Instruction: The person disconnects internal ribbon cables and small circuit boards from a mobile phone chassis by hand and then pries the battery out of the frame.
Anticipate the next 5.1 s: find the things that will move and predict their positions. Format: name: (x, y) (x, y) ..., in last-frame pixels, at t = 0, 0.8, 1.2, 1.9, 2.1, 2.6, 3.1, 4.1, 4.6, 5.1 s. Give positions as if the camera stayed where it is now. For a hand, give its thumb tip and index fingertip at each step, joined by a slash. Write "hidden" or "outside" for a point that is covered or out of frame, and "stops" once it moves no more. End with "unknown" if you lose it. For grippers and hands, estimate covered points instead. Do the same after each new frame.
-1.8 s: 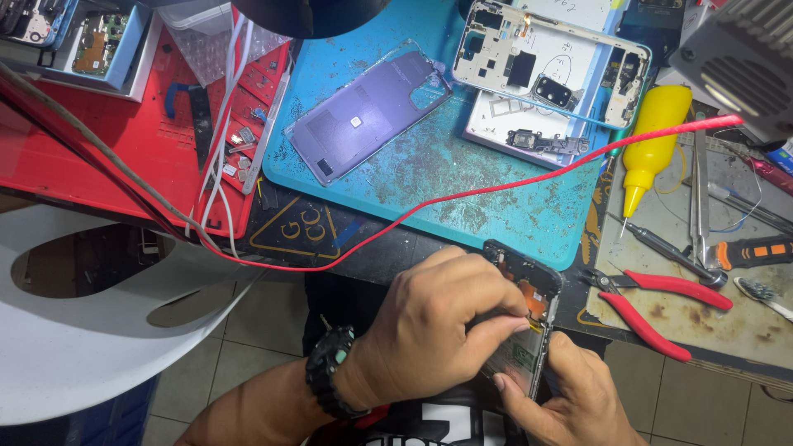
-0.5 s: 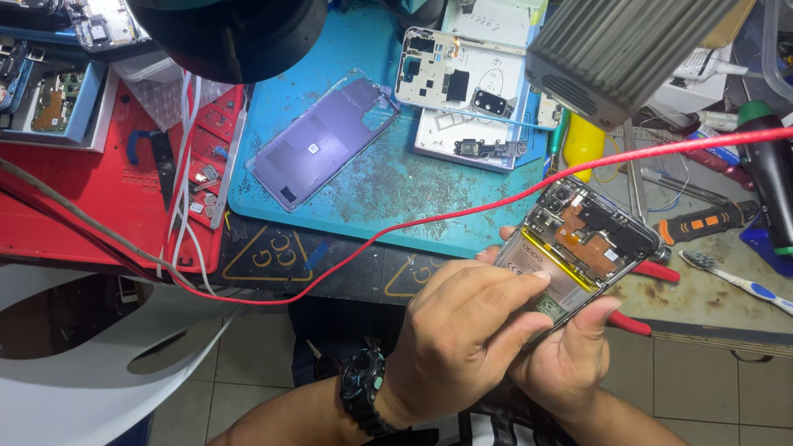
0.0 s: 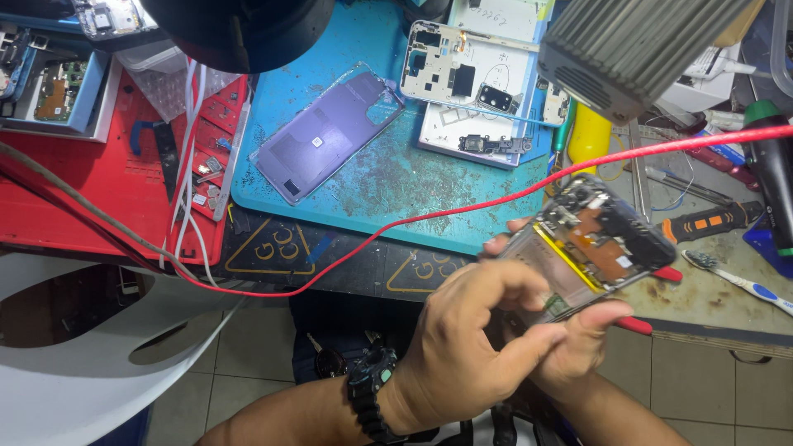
opened phone chassis: (576, 260) (595, 282) (593, 272) (581, 265) (577, 258) (533, 241) (506, 230) (539, 264) (518, 357) (505, 363)
gray phone battery with yellow edge: (545, 275) (554, 288) (556, 282) (553, 275) (552, 274) (526, 253) (526, 260) (524, 276) (511, 356) (499, 366)
left hand: (553, 332)/(535, 295) (553, 331)/(545, 315) (554, 334)/(537, 335) (553, 326)/(545, 320) (554, 316)/(554, 311) (540, 283)/(547, 273) (530, 262)/(532, 254) (556, 321)/(532, 318) (550, 420)/(513, 410) (522, 414)/(493, 418)
right hand: (631, 319)/(542, 225) (628, 356)/(543, 236) (644, 342)/(549, 236) (631, 328)/(526, 239) (630, 318)/(538, 225) (533, 303)/(549, 207) (548, 268)/(564, 269) (588, 286)/(515, 234) (571, 369)/(504, 317) (544, 381)/(494, 333)

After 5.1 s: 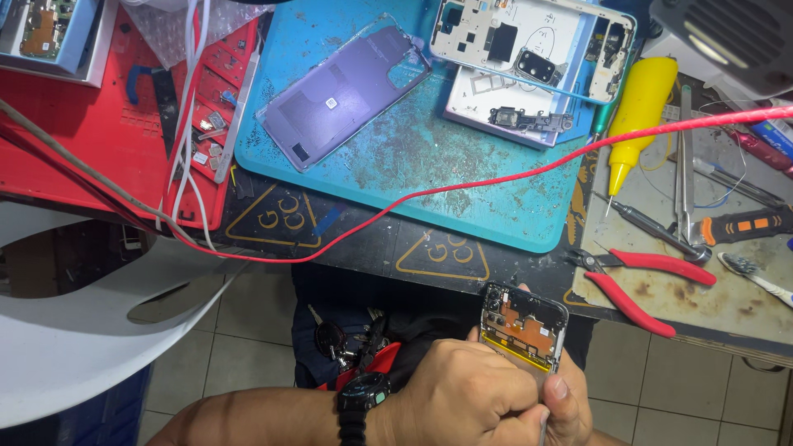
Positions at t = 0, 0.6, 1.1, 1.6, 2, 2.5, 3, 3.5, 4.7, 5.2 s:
opened phone chassis: (517, 353) (527, 367) (508, 369) (512, 367) (510, 372) (510, 371) (533, 370) (559, 364) (572, 354) (593, 333)
gray phone battery with yellow edge: (515, 362) (517, 375) (502, 379) (507, 379) (504, 385) (499, 386) (481, 391) (486, 352) (489, 346) (508, 325)
left hand: (538, 415)/(505, 414) (531, 439)/(503, 425) (525, 430)/(474, 430) (528, 433)/(478, 433) (523, 443)/(469, 436) (516, 433)/(474, 431) (461, 410)/(426, 410) (469, 343)/(455, 288) (473, 343)/(491, 337) (511, 365)/(517, 300)
right hand: (559, 378)/(506, 321) (547, 395)/(529, 304) (535, 394)/(512, 310) (543, 399)/(515, 307) (543, 404)/(513, 311) (541, 398)/(509, 308) (584, 365)/(529, 295) (537, 379)/(561, 318) (549, 367)/(574, 299) (572, 344)/(601, 282)

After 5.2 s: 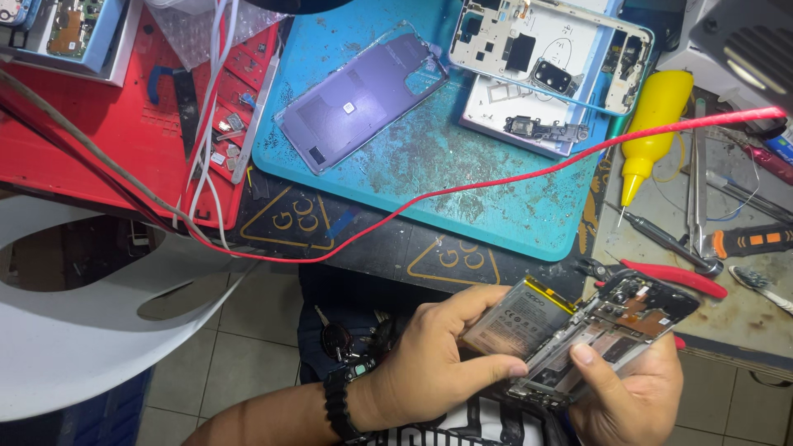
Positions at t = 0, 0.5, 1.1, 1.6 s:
opened phone chassis: (601, 338) (596, 337) (553, 259) (514, 210)
gray phone battery with yellow edge: (518, 327) (410, 252) (416, 281) (436, 285)
left hand: (520, 366)/(527, 303) (407, 270)/(411, 236) (430, 274)/(433, 240) (422, 289)/(440, 271)
right hand: (579, 348)/(609, 287) (588, 347)/(606, 282) (559, 278)/(566, 201) (527, 225)/(542, 162)

